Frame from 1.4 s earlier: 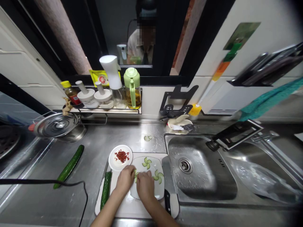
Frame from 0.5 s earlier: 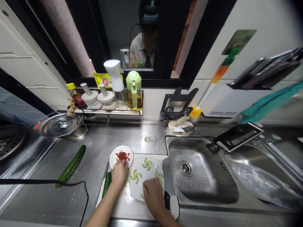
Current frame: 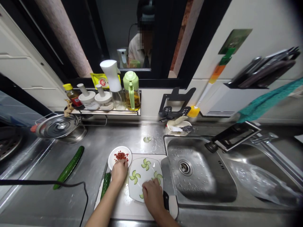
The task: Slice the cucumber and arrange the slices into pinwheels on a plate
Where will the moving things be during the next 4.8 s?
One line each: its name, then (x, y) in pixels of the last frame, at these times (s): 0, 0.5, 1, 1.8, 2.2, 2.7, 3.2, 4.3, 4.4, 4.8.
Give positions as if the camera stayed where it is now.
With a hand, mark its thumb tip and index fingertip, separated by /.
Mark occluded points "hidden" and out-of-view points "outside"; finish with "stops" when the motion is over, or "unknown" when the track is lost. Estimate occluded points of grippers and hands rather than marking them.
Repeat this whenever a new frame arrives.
left hand: (126, 161)/(127, 164) (123, 167)/(124, 170) (123, 166)/(125, 167) (122, 163)/(122, 166) (130, 169)/(129, 173) (135, 173)/(135, 174) (133, 174)/(132, 175) (133, 178)/(134, 179) stops
right hand: (145, 188)/(143, 189) (145, 188)/(143, 190) (145, 188)/(142, 190) (145, 187)/(142, 189) (141, 181)/(139, 181) (139, 177)/(136, 178) (142, 178)/(140, 179) (140, 178)/(137, 177) stops

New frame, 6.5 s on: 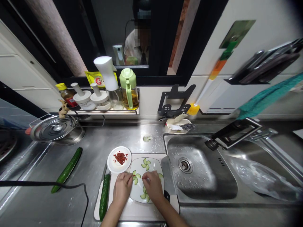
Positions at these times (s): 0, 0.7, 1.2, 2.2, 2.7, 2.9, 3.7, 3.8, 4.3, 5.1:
left hand: (132, 176)/(134, 174) (134, 177)/(135, 178) (134, 177)/(135, 178) (134, 178)/(135, 179) (135, 178)/(134, 178) (134, 178)/(134, 178) (135, 177)/(135, 178) (135, 177)/(135, 178) (134, 178)/(134, 178) (142, 167)/(144, 165)
right hand: (146, 178)/(143, 180) (144, 180)/(141, 180) (140, 180)/(136, 180) (140, 180)/(136, 180) (140, 180)/(136, 179) (141, 180)/(137, 179) (140, 180)/(136, 180) (140, 180)/(136, 180) (141, 181)/(137, 180) (149, 164)/(147, 166)

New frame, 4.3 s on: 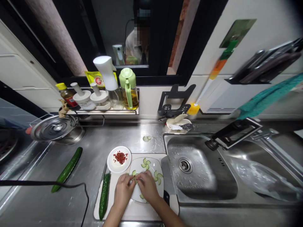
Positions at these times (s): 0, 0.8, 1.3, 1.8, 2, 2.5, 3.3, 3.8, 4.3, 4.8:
small red chili piece: hidden hidden hidden hidden hidden hidden hidden (126, 168) (156, 181) hidden
left hand: (134, 178)/(134, 178) (141, 166)/(144, 165) (143, 164)/(146, 166) (144, 164)/(146, 166) (144, 164)/(147, 165) (140, 166)/(144, 165) (118, 163)/(120, 162) (124, 169)/(125, 171) (153, 181)/(155, 184) (156, 179)/(157, 183)
right hand: (140, 181)/(137, 180) (149, 164)/(146, 166) (148, 164)/(146, 165) (150, 166)/(146, 165) (150, 165)/(146, 164) (152, 166)/(148, 165) (153, 176)/(149, 176) (160, 180)/(157, 179) (164, 184)/(160, 184) (163, 184)/(160, 184)

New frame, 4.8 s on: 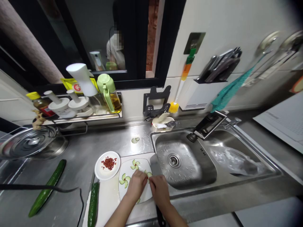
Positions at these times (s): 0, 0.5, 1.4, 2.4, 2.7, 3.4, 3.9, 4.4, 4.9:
small red chili piece: hidden hidden hidden hidden hidden hidden (124, 181) (134, 192) (135, 192)
left hand: (145, 177)/(147, 181) (145, 176)/(147, 179) (145, 177)/(148, 173) (121, 179)/(122, 176) (102, 173)/(103, 171) (103, 167)/(103, 169) (123, 183)/(124, 183) (134, 193)/(136, 197) (134, 193)/(137, 194)
right hand: (152, 181)/(149, 181) (152, 181)/(148, 180) (152, 182)/(148, 181) (152, 184)/(149, 186) (151, 186)/(148, 188) (150, 188)/(148, 190) (147, 189)/(145, 191) (143, 195)/(138, 195) (142, 196)/(135, 194)

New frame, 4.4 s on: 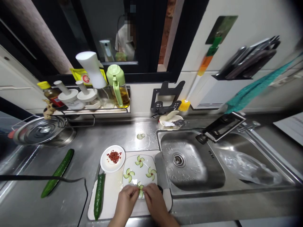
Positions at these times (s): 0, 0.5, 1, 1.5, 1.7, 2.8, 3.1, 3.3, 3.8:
left hand: (138, 189)/(139, 193) (138, 189)/(141, 190) (139, 189)/(141, 189) (138, 190)/(140, 188) (138, 189)/(139, 187) (126, 187)/(125, 180) (127, 185)/(125, 179) (127, 184)/(125, 178) (125, 184)/(123, 177)
right hand: (147, 192)/(142, 191) (145, 193)/(139, 190) (145, 193)/(139, 190) (146, 193)/(139, 189) (147, 192)/(141, 190) (158, 180)/(155, 175) (158, 178)/(155, 175) (157, 176)/(155, 174) (154, 176)/(154, 172)

